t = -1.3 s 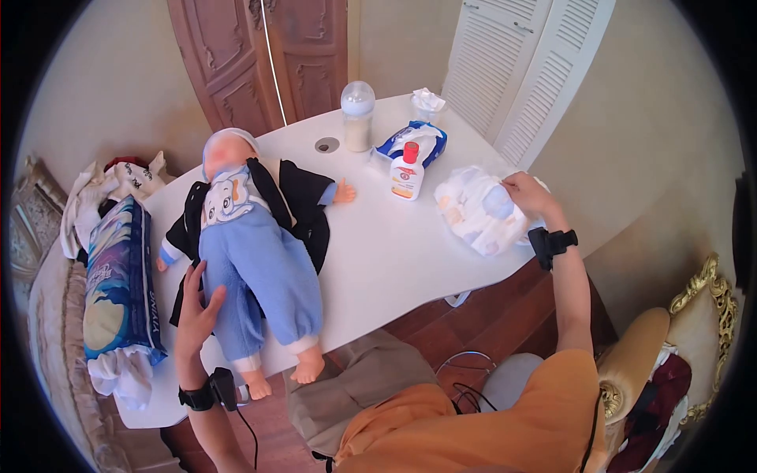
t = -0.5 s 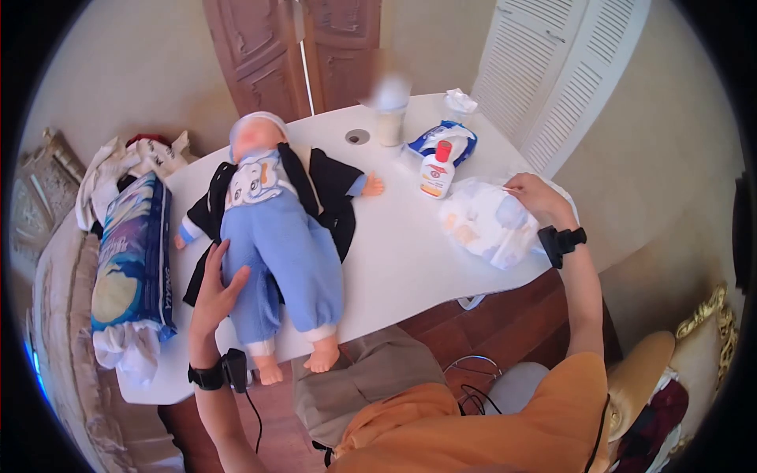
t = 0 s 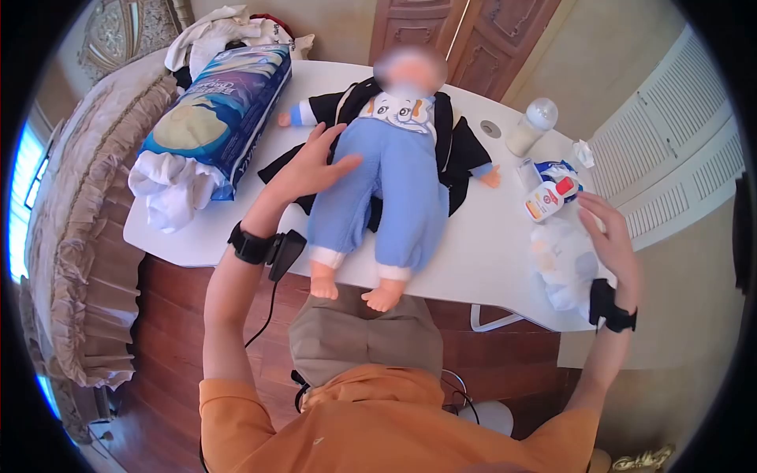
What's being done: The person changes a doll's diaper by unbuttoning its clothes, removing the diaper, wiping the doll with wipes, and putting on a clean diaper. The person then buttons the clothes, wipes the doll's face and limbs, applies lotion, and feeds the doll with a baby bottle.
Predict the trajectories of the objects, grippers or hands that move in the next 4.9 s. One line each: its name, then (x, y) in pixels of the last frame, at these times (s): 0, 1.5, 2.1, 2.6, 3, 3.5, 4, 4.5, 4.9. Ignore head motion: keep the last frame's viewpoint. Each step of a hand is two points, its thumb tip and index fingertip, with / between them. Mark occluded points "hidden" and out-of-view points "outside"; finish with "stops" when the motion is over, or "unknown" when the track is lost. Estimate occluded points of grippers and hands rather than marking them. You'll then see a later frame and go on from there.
baby doll in blue outfit: (392, 144) (388, 145) (355, 146) stops
white diaper with pastel print: (172, 187) (172, 187) (172, 187) (150, 163) (160, 179) (161, 181) (164, 174) (181, 154) (201, 167)
blue diaper package: (222, 116) (222, 116) (222, 116) (221, 104) (217, 109) (220, 103) (222, 104) (213, 101) (201, 106)
left hand: (356, 160)/(342, 126) (348, 131)/(338, 116) (168, 195)/(111, 166) (191, 181)/(153, 156) (184, 180)/(164, 156) (191, 186)/(174, 161) (208, 167)/(168, 152) (206, 165)/(147, 160) (199, 160)/(161, 131)
right hand: (581, 214)/(581, 204) (437, 134)/(452, 112) (157, 188)/(156, 161) (142, 177)/(146, 168) (164, 225)/(154, 217) (166, 224)/(156, 201) (168, 214)/(152, 179) (175, 158)/(175, 154) (247, 223)/(203, 204)

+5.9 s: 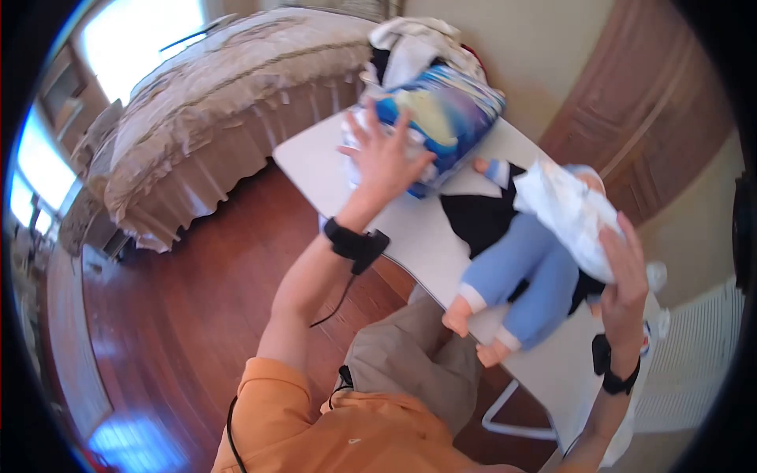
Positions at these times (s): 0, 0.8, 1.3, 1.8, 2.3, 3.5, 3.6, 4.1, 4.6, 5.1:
white diaper with pastel print: (571, 216) (560, 265) (581, 257) (608, 262) (636, 272) (586, 307) (585, 306) (588, 313) (588, 327) (578, 343)
left hand: (426, 160)/(409, 115) (569, 240)/(550, 230) (537, 194)/(533, 189) (587, 234)/(592, 218) (609, 270)/(620, 249) (556, 328)/(564, 321) (557, 329)/(564, 322) (613, 281)/(623, 256) (591, 290)/(578, 289) (580, 341)/(610, 323)
right hand: (620, 274)/(607, 234) (581, 259)/(590, 253) (621, 267)/(620, 271) (646, 266)/(641, 261) (667, 300)/(680, 269) (629, 273)/(630, 265) (630, 286)/(636, 275) (642, 278)/(635, 277) (631, 299)/(633, 301) (591, 350)/(597, 333)

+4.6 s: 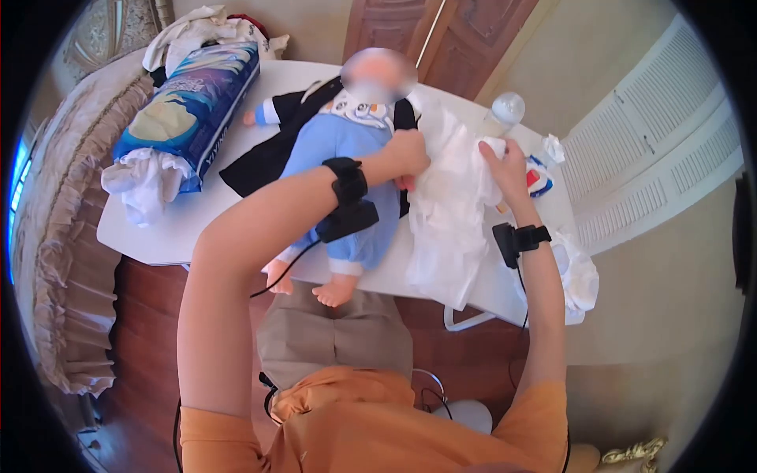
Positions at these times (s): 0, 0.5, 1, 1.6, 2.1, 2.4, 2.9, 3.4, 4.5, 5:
baby doll in blue outfit: (345, 140) (345, 140) (345, 140) (345, 140) (371, 139) (376, 129) (368, 103) (363, 98) (364, 94) (362, 109)
white diaper with pastel print: (450, 199) (445, 221) (443, 230) (443, 205) (429, 208) (422, 214) (393, 205) (387, 198) (350, 200) (329, 223)
left hand: (423, 161)/(408, 169) (445, 219)/(472, 182) (384, 252)/(440, 204) (402, 186)/(383, 157) (374, 174)/(368, 133) (372, 136)/(367, 115) (362, 94)/(356, 89) (355, 91)/(358, 92) (352, 85)/(353, 84) (359, 108)/(355, 98)
right hand: (486, 143)/(492, 144) (465, 221)/(463, 200) (503, 268)/(485, 233) (405, 211)/(425, 171) (417, 191)/(421, 174) (413, 196)/(407, 179) (350, 198)/(353, 184) (351, 194)/(350, 165) (324, 171)/(328, 148) (326, 200)/(321, 178)

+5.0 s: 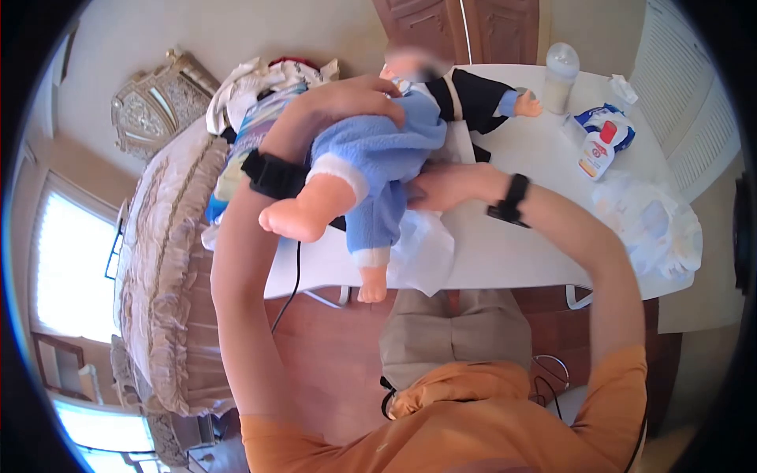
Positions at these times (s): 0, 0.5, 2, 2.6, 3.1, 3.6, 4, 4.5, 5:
baby doll in blue outfit: (402, 124) (416, 155) (416, 141) (405, 149) (402, 155) (410, 156) (406, 157) (401, 162) (430, 146)
white diaper with pastel print: (422, 231) hidden (456, 227) (457, 224) (471, 213) (431, 232) (430, 235) (451, 237) (470, 230)
left hand: (403, 122)/(401, 109) (450, 190)/(434, 152) (430, 218)/(388, 173) (401, 189)/(400, 160) (387, 176)/(399, 155) (415, 194)/(411, 158) (407, 201)/(401, 152) (431, 252)/(459, 217) (428, 251)/(453, 234)
right hand: (412, 210)/(404, 190) (463, 188)/(453, 172) (487, 233)/(474, 212) (513, 263)/(509, 253) (548, 243)/(535, 243) (446, 253)/(445, 210) (463, 267)/(450, 261) (447, 219)/(441, 198) (506, 189)/(483, 133)

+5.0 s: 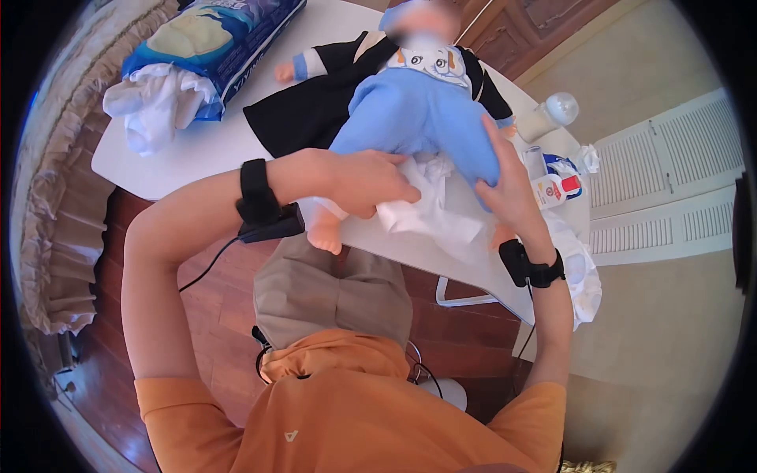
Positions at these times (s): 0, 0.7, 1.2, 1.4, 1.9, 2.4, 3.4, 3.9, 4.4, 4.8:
white diaper with pastel print: (428, 203) (421, 131) (432, 126) (442, 116) (447, 117) (446, 109) (436, 113) (438, 118) (440, 119) (449, 111)
left hand: (370, 205)/(403, 199) (416, 154)/(429, 134) (423, 124)/(419, 114) (433, 102)/(436, 108) (404, 161)/(423, 134) (417, 131)/(428, 102) (389, 56)/(395, 70) (405, 59)/(388, 52) (422, 77)/(400, 76) (423, 63)/(407, 58)
right hand: (478, 181)/(488, 122) (453, 198)/(438, 136) (458, 164)/(454, 127) (469, 148)/(470, 112) (481, 128)/(481, 100) (476, 111)/(479, 89) (490, 88)/(489, 87) (498, 97)/(490, 104) (482, 99)/(484, 107) (500, 90)/(501, 96)

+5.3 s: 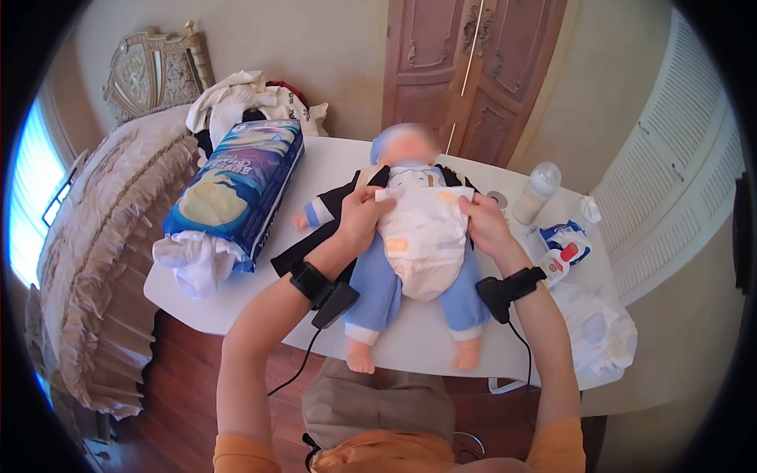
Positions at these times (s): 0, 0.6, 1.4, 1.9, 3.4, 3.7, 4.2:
white diaper with pastel print: (425, 236) (429, 258) (412, 251) (400, 254) (389, 237) (392, 233) (390, 231)
left hand: (395, 200)/(390, 192) (462, 237)/(463, 229) (450, 257)/(459, 255) (439, 257)/(443, 256) (435, 277)/(428, 269) stops
right hand: (459, 197)/(451, 197) (479, 195)/(478, 209) (460, 239)/(462, 236) (451, 246)/(455, 234) (454, 251)/(453, 246) (454, 249)/(448, 243) (443, 255)/(447, 250)

